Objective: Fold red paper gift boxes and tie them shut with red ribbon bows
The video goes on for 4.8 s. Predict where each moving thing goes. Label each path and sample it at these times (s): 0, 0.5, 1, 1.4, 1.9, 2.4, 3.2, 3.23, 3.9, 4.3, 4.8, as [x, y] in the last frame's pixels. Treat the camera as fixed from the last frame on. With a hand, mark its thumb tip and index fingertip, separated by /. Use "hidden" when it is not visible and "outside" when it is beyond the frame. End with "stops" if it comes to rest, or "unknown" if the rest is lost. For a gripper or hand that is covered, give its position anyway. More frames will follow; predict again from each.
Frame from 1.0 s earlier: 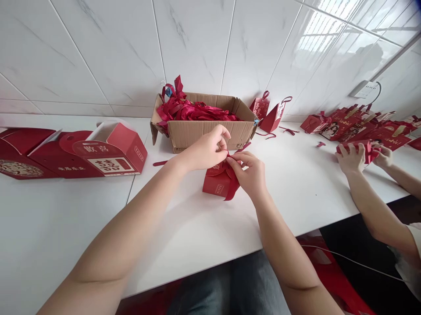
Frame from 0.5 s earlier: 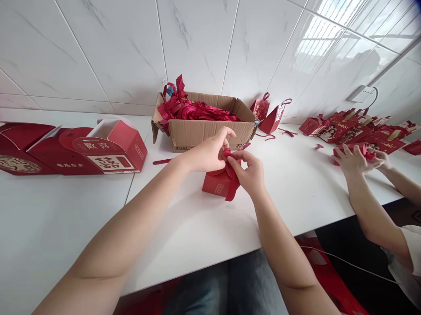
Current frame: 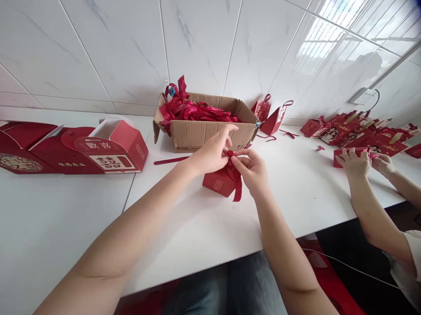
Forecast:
red satin ribbon bow: [232, 162] [233, 163] [229, 167] [225, 169] [224, 169] [225, 169] [223, 168] stops
left hand: [227, 156]/[237, 134] [226, 162]/[226, 165] [221, 163]/[223, 167] [220, 165]/[220, 168] [218, 165]/[220, 167] [219, 165]/[219, 167] [217, 163]/[215, 164] [217, 163]/[215, 164] [216, 161]/[217, 163] stops
right hand: [232, 156]/[234, 156] [238, 153]/[236, 156] [238, 164]/[231, 156] [241, 172]/[246, 183] [232, 165]/[225, 162] [243, 165]/[229, 162] [246, 170]/[227, 164] [246, 169]/[227, 163] [238, 173]/[220, 176] [240, 172]/[223, 174] [243, 172]/[226, 171]

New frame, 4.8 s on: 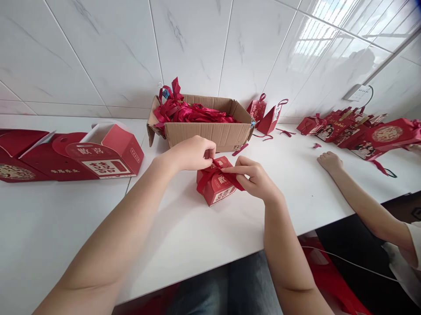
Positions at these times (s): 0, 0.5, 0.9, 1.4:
red satin ribbon bow: [216, 170] [215, 168] [218, 163] [227, 163]
left hand: [210, 162]/[211, 163] [208, 162]/[209, 162] [213, 160]/[217, 158] [225, 162]/[223, 165]
right hand: [238, 172]/[221, 173] [237, 173]/[220, 168] [238, 161]/[232, 156] [231, 176]/[236, 171]

